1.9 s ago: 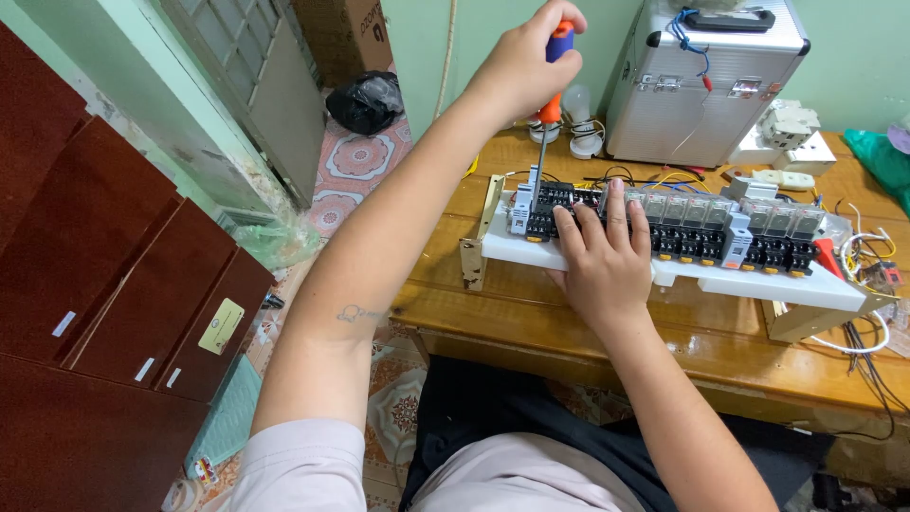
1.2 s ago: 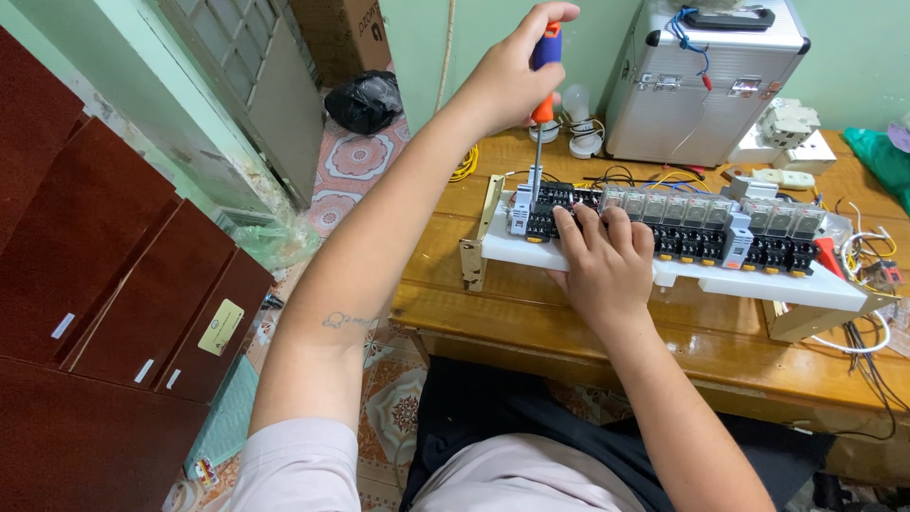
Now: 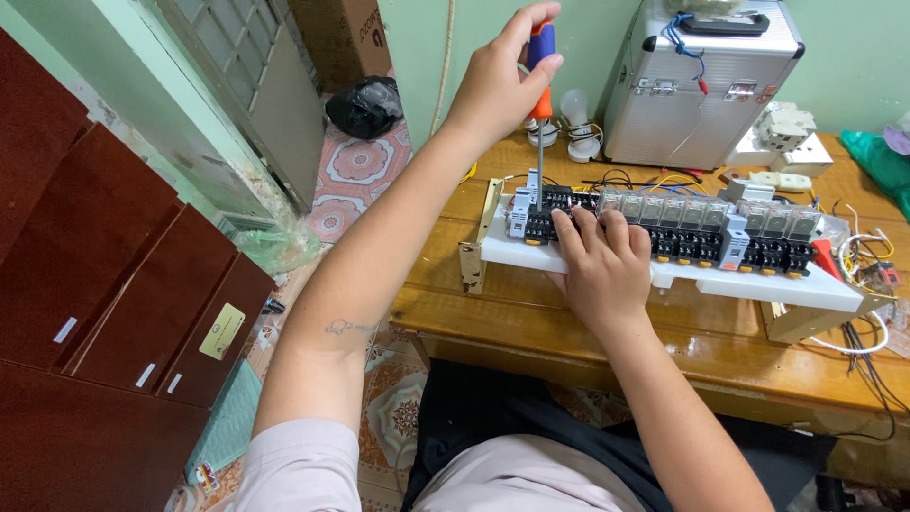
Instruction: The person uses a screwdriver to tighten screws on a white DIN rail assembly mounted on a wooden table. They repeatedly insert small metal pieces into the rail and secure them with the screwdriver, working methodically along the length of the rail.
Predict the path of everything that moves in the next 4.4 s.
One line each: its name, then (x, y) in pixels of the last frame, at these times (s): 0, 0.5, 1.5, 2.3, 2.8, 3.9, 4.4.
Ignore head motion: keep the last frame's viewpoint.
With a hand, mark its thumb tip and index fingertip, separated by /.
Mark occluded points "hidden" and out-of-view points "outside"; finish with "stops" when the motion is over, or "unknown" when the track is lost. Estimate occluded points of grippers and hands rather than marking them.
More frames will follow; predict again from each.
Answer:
blue and orange screwdriver: (542, 108) (541, 109) (556, 116) (548, 120) (548, 122) (554, 117) (549, 127)
left hand: (554, 59)/(558, 11) (551, 65)/(557, 17) (572, 56)/(591, 34) (569, 46)/(560, 35) (586, 65)/(554, 39) (571, 46)/(573, 48) (577, 48)/(558, 40)

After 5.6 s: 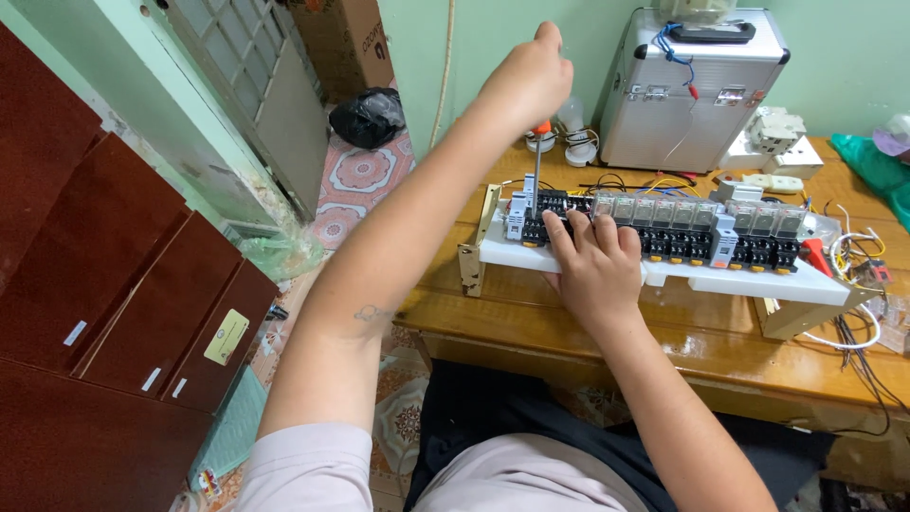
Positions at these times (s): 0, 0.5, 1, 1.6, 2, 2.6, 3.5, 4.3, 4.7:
blue and orange screwdriver: (542, 127) (550, 126) (547, 122) (543, 126) (542, 128) (544, 124) (542, 114) (563, 127) (549, 135)
left hand: (550, 60)/(552, 60) (570, 52)/(565, 51) (567, 67)/(574, 52) (571, 71)/(555, 50) (573, 76)/(559, 37) (546, 95)/(568, 20) (538, 87)/(555, 11) (577, 82)/(598, 43) (571, 79)/(562, 51)
right hand: (548, 257)/(548, 215) (548, 268)/(548, 216) (543, 264)/(549, 215) (543, 259)/(548, 214) (543, 247)/(557, 231) (541, 250)/(551, 250) (538, 254)/(550, 249) (552, 239)/(537, 239) (548, 240)/(535, 237)

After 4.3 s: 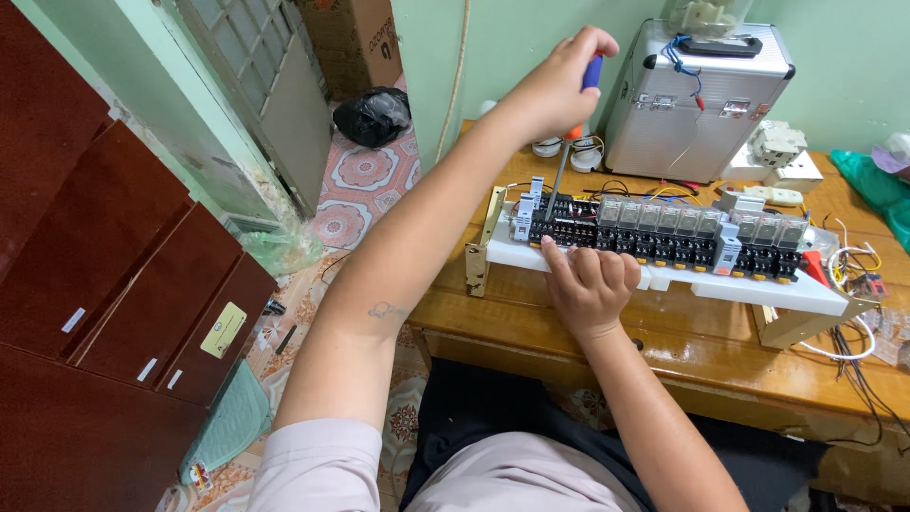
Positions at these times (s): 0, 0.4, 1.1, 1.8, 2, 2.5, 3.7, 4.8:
blue and orange screwdriver: (573, 132) (558, 140) (557, 142) (582, 134) (580, 136) (571, 132) (568, 132) (555, 128)
left hand: (589, 89)/(611, 51) (582, 85)/(574, 57) (589, 72)/(569, 50) (638, 66)/(645, 49) (642, 46)/(638, 58) (599, 60)/(608, 56) (603, 75)/(594, 54) (589, 67)/(574, 64)

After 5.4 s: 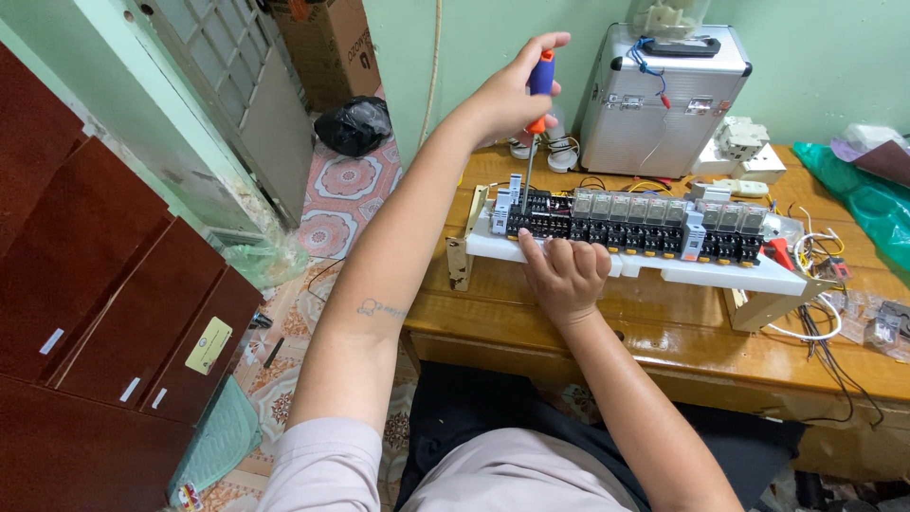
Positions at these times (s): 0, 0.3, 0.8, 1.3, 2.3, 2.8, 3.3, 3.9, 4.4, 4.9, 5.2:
blue and orange screwdriver: (536, 125) (534, 125) (532, 123) (546, 120) (536, 120) (555, 131) (540, 135) (540, 136) (544, 132) (479, 104) (400, 174)
left hand: (538, 98)/(568, 42) (550, 109)/(565, 51) (546, 99)/(559, 46) (551, 67)/(584, 46) (562, 70)/(538, 57) (593, 78)/(602, 52) (570, 66)/(565, 56) (591, 90)/(575, 59) (580, 98)/(568, 48) (483, 59)/(470, 12) (443, 172)/(415, 121)
right hand: (528, 235)/(522, 234) (524, 233)/(522, 233) (531, 237)/(523, 233) (528, 236)/(523, 234) (531, 238)/(522, 236) (535, 246)/(520, 237) (531, 244)/(519, 236) (524, 241)/(520, 236) (528, 242)/(520, 233) (533, 251)/(521, 239) (699, 264)/(718, 253)

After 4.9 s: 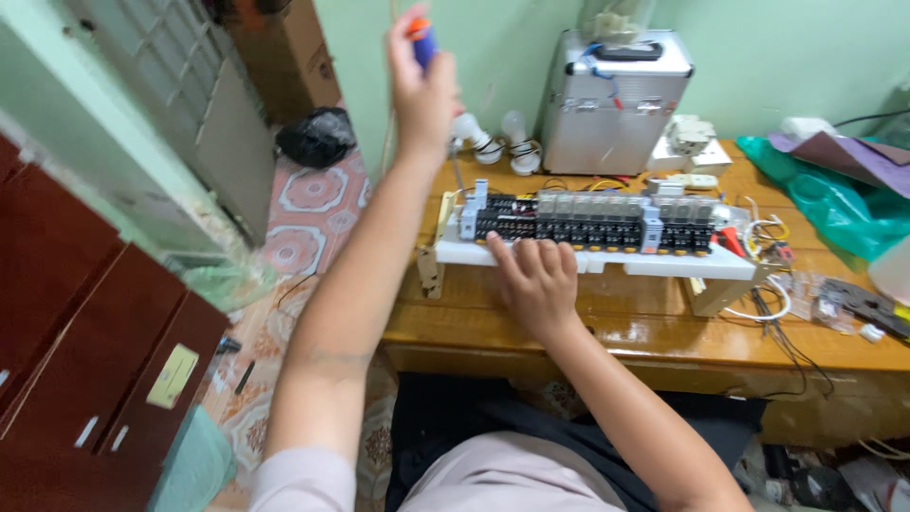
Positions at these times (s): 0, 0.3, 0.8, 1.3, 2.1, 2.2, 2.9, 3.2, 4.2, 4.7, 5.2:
blue and orange screwdriver: (442, 107) (367, 180) (408, 279) (419, 260) (426, 140) (451, 127) (483, 129) (498, 132) (490, 134) (487, 138) (483, 133)
left hand: (443, 62)/(427, 16) (411, 176)/(379, 126) (437, 284)/(425, 265) (437, 263)/(422, 253) (412, 102)/(364, 51) (443, 84)/(408, 33) (494, 89)/(486, 49) (514, 89)/(512, 50) (520, 79)/(492, 69) (527, 75)/(497, 74) (481, 75)/(491, 66)
right hand: (505, 250)/(493, 238) (662, 251)/(679, 240) (787, 294)/(748, 286) (757, 278)/(763, 252) (515, 262)/(527, 243) (487, 257)/(502, 241) (497, 249)/(518, 253) (502, 249)/(519, 254) (500, 245)/(519, 253) (494, 248)/(517, 251) (493, 249)/(517, 251)

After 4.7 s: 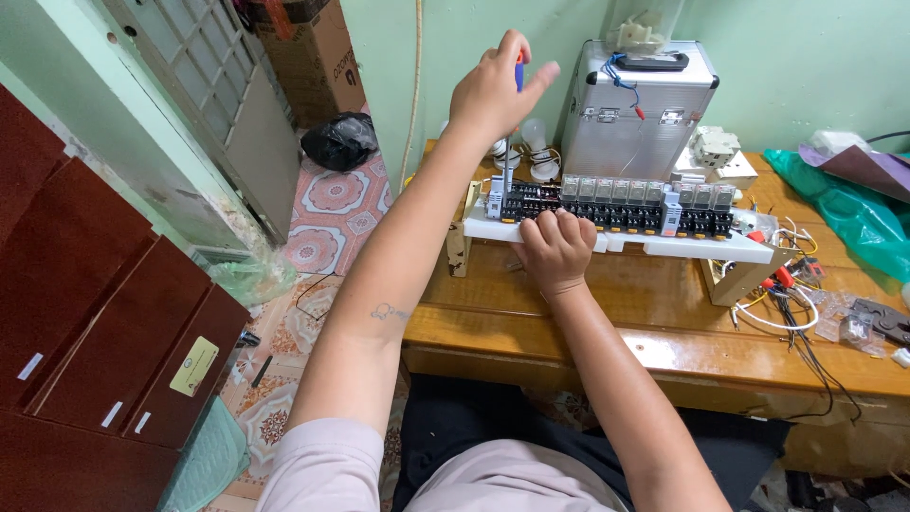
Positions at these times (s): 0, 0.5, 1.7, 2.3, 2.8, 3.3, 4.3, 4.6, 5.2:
left hand: (551, 64)/(522, 65) (507, 65)/(517, 59) (527, 86)/(518, 60) (530, 77)/(495, 67) (519, 72)/(495, 63) (516, 65)/(497, 63) (542, 89)/(536, 34) (525, 95)/(522, 73) (536, 73)/(552, 56)
right hand: (514, 231)/(536, 236) (513, 231)/(536, 236) (516, 232)/(538, 236) (516, 228)/(536, 236) (526, 225)/(536, 239) stops

